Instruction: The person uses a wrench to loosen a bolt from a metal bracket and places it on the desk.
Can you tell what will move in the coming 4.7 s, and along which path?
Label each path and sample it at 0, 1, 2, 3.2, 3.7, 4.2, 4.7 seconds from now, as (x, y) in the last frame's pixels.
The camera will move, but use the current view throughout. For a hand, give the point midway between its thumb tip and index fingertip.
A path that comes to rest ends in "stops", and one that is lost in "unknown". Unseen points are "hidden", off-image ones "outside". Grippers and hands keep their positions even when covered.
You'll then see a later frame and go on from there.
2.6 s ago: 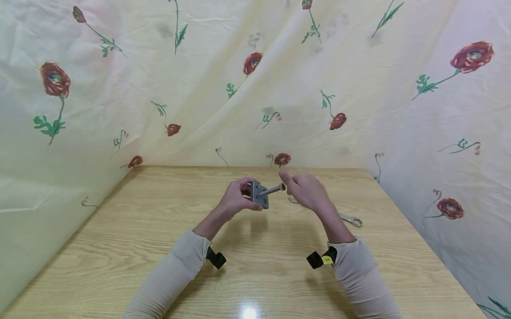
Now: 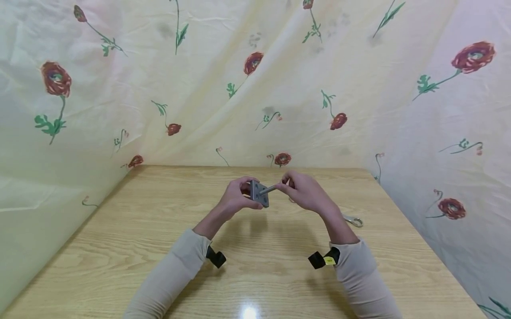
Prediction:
gray metal bracket: (259, 194) (259, 194) (259, 194) (244, 187) (228, 193) (227, 199) (223, 198)
long silver bolt: (272, 188) (273, 189) (272, 189) (276, 186) (275, 189) (269, 194) (267, 197)
left hand: (269, 194) (269, 195) (269, 195) (253, 189) (238, 194) (236, 199) (230, 199)
right hand: (286, 187) (293, 185) (287, 189) (293, 186) (291, 190) (283, 195) (281, 198)

